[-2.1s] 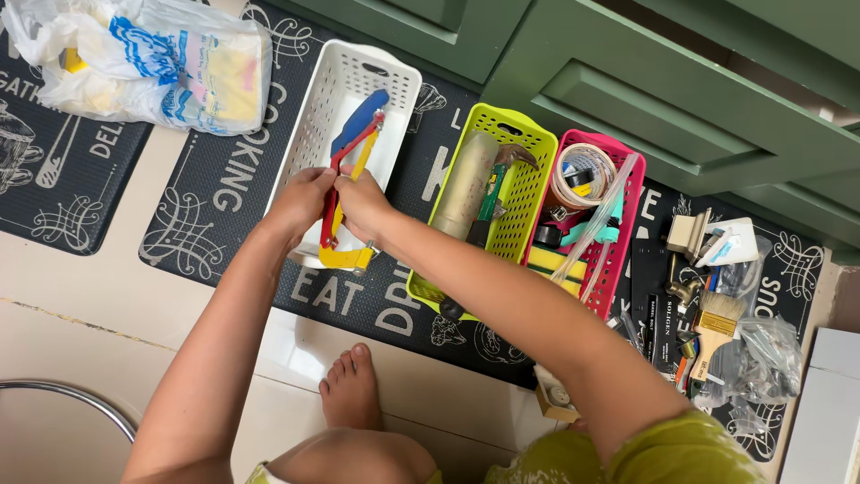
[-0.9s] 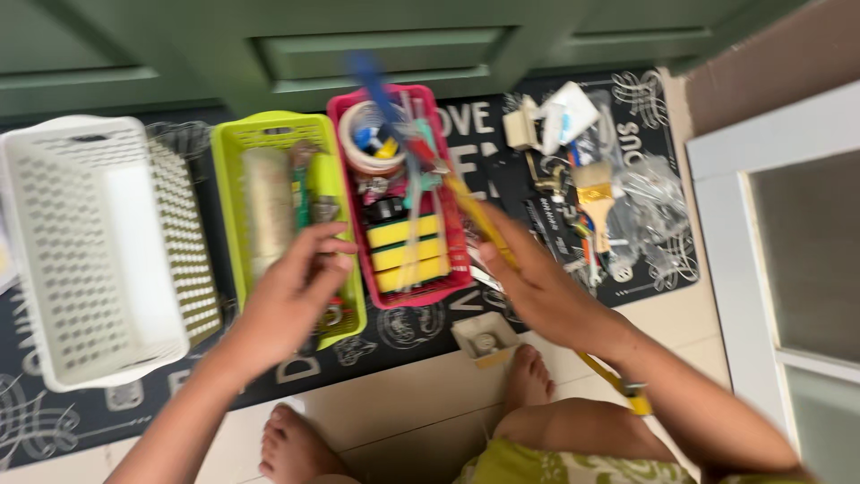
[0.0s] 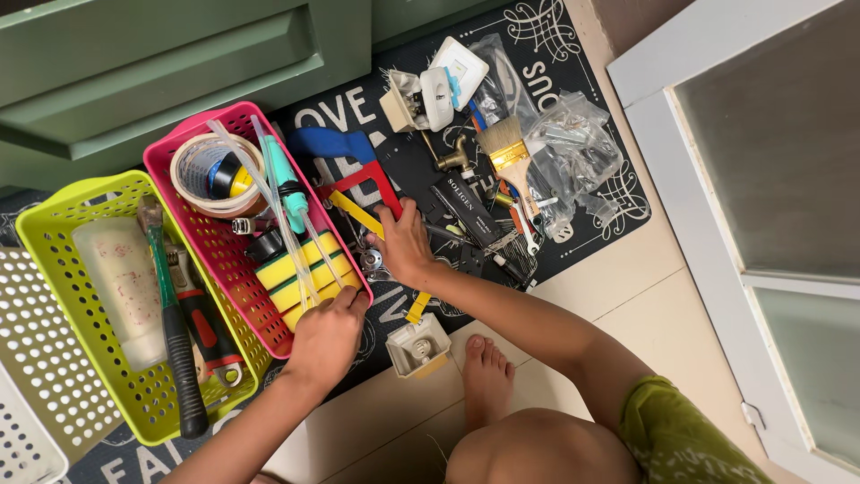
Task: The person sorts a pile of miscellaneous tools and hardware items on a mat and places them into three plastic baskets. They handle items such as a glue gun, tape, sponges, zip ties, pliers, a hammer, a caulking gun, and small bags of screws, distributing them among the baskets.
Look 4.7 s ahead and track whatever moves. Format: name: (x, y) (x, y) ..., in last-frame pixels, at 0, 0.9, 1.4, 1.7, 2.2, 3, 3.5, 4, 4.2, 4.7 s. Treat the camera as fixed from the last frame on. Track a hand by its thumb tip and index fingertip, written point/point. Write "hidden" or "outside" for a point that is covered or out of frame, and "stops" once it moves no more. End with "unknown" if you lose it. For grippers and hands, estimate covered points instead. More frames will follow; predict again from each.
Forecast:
bag of black zip ties: (508, 94) (508, 94) (520, 107) (543, 118) (483, 164) (269, 252) (249, 269) (255, 272) (246, 281) (237, 285)
wooden paintbrush: (509, 157) (509, 157) (509, 157) (509, 157) (516, 150) (524, 140) stops
orange and blue hacksaw blades: (480, 121) (480, 121) (480, 121) (480, 121) (480, 121) (480, 121) (492, 155) stops
left hand: (347, 321)/(355, 305) (369, 289)/(354, 299) (363, 285)/(351, 296) (359, 282)/(349, 292) (446, 273)/(418, 230) (316, 261)/(314, 236) (280, 265)/(283, 255) (278, 265)/(242, 246) (263, 265)/(173, 241) (267, 280)/(159, 254)
right hand: (371, 236)/(379, 206) (519, 183)/(554, 143) (539, 167)/(548, 154) (570, 143)/(569, 140) (532, 243)/(524, 231) (545, 172)/(552, 153) (508, 199)/(522, 193) (526, 226)/(531, 223) (526, 227)/(532, 208) (523, 223)/(533, 214)

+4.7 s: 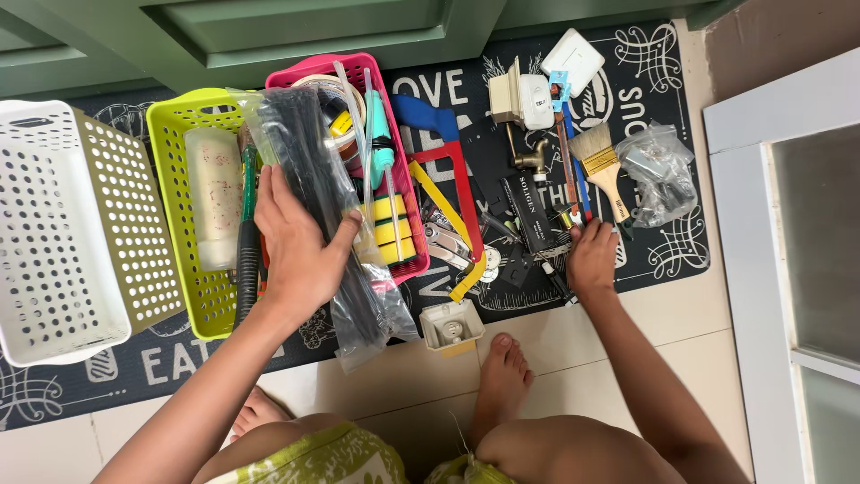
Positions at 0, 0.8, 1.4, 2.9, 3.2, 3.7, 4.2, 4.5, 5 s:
orange and blue hacksaw blades: (568, 159) (563, 155) (574, 162) (207, 224) (263, 273) (273, 214) (253, 230) (245, 238) (277, 264)
left hand: (353, 216)/(269, 167) (345, 211)/(295, 171) (341, 209)/(304, 171) (107, 198)/(127, 180) (203, 242)/(221, 235) (231, 282)/(235, 269) (232, 369)/(206, 326) (246, 359)/(234, 334) (237, 330)/(228, 317)
right hand: (577, 234)/(589, 228) (579, 222)/(587, 222) (595, 240)/(604, 238) (270, 309)/(288, 329) (235, 363)/(251, 364) (271, 279)/(289, 270) (254, 274)/(268, 263) (255, 238)/(257, 228) (258, 234)/(253, 206)

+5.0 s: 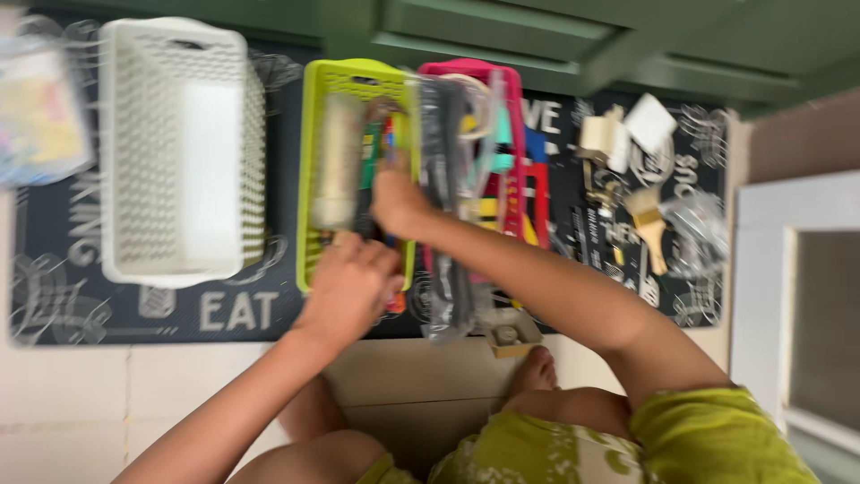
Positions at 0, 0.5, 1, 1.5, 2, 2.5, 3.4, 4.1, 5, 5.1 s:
small brass fitting: hidden hidden (625, 255) (532, 266) (525, 273) (504, 255) (192, 122) hidden hidden hidden
brass faucet: (601, 192) (601, 192) (601, 192) (601, 192) (594, 198) (607, 211) (191, 99) hidden hidden hidden
left hand: (395, 281)/(389, 267) (471, 237)/(467, 227) (561, 234)/(561, 228) (595, 243)/(589, 239) (585, 255)/(586, 240) (557, 253)/(558, 229) (184, 118)/(185, 113) (134, 95)/(206, 109) (629, 161)/(595, 111) (639, 144)/(601, 96)
right hand: (385, 199)/(385, 172) (616, 247)/(613, 229) (638, 257)/(644, 243) (613, 261)/(595, 243) (619, 213)/(623, 182) (623, 230)/(632, 204) (166, 125)/(177, 118) (192, 147)/(225, 106) (605, 180)/(636, 137) (615, 173)/(636, 140)

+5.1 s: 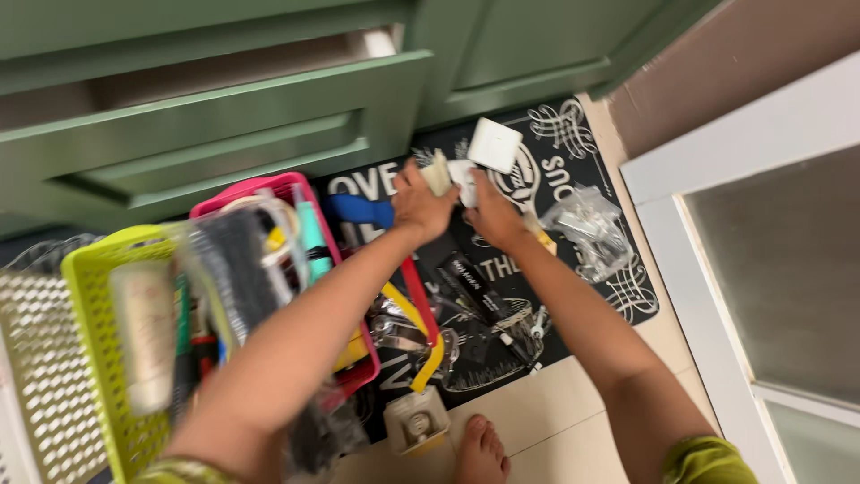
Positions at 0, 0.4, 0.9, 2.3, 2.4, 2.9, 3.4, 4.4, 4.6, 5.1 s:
beige electrical box with white socket cover: (449, 177) (447, 173) (440, 187) outside outside outside outside hidden hidden hidden
white square switch plate: (494, 145) (494, 145) (494, 145) outside outside outside outside hidden hidden hidden
larger clear bag of hardware: (593, 238) (593, 238) (593, 238) (593, 238) (593, 238) (593, 238) (593, 238) (593, 238) (570, 209) (589, 236)
left hand: (459, 189)/(409, 157) (444, 180)/(428, 164) (449, 189)/(428, 169) outside outside outside outside (253, 370)/(281, 346) (402, 341)/(433, 323) (539, 255)/(545, 242)
right hand: (469, 210)/(473, 173) (470, 192)/(477, 174) (490, 211)/(474, 177) outside outside outside outside (575, 249)/(644, 226) (553, 241)/(590, 195) (609, 232)/(609, 227)

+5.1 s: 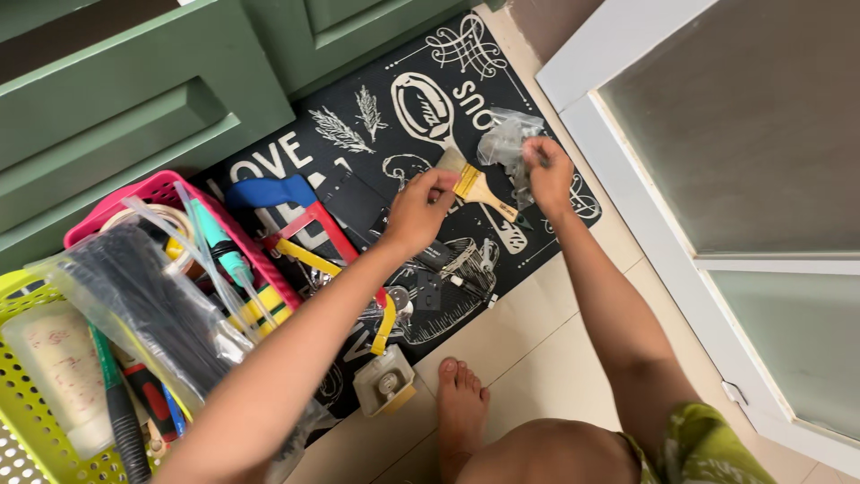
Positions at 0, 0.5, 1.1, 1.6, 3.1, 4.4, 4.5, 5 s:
larger clear bag of hardware: (516, 161) (543, 191) (394, 167) (378, 162) (388, 160) (394, 168) stops
small dark green screwdriver: hidden hidden (527, 217) (530, 187) hidden hidden hidden (514, 222)
left hand: (451, 193)/(455, 178) (526, 180)/(522, 176) (373, 102)/(376, 106) (346, 144)/(355, 140) (347, 169)/(366, 122) (361, 165)/(367, 152) (364, 166)/(366, 154) (345, 182)/(375, 147)
right hand: (530, 152)/(529, 147) (565, 181)/(570, 164) (424, 189)/(417, 162) (523, 189)/(542, 179) (503, 163)/(502, 156) (530, 131)/(523, 136) (529, 128)/(530, 135) (483, 245)/(493, 243)

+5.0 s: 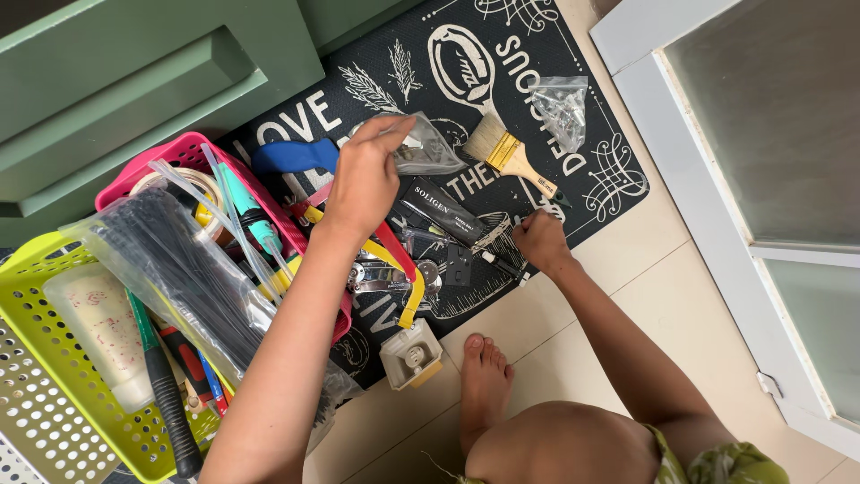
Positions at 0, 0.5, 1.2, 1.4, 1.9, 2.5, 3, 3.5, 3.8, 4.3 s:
larger clear bag of hardware: (427, 148) (431, 148) (378, 231) (285, 300) outside outside outside (391, 314) (432, 257) (424, 242)
small silver wrench: (519, 226) (521, 176) hidden hidden hidden hidden hidden hidden hidden hidden
clear tester screwdriver: (427, 237) (427, 237) (425, 231) (425, 230) (398, 199) (127, 340) hidden hidden hidden hidden
left hand: (381, 157)/(416, 119) (375, 151)/(427, 98) (338, 189)/(386, 176) (192, 269)/(254, 252) outside outside outside (325, 268)/(383, 263) (392, 231)/(431, 226) (375, 245)/(417, 211)
right hand: (517, 227)/(528, 226) (518, 161)/(527, 145) (441, 253)/(444, 239) (440, 243)/(437, 228) (408, 190)/(401, 184) (161, 392)/(146, 379) (219, 365)/(174, 354) (518, 182)/(540, 160) (521, 176)/(536, 153) (461, 158)/(467, 155)

